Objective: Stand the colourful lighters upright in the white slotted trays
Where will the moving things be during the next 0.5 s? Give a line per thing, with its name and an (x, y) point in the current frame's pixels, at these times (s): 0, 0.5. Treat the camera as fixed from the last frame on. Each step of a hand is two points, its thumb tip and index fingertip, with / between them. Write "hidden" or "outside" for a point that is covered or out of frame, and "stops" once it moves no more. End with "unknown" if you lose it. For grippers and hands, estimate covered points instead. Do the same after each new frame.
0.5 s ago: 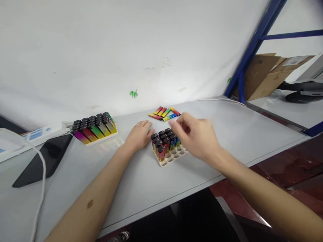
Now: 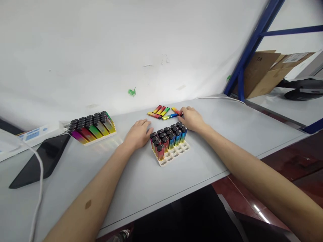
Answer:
red and yellow lighter: (177, 112) (183, 108)
right hand: (180, 116)/(180, 114) (185, 109)/(188, 108)

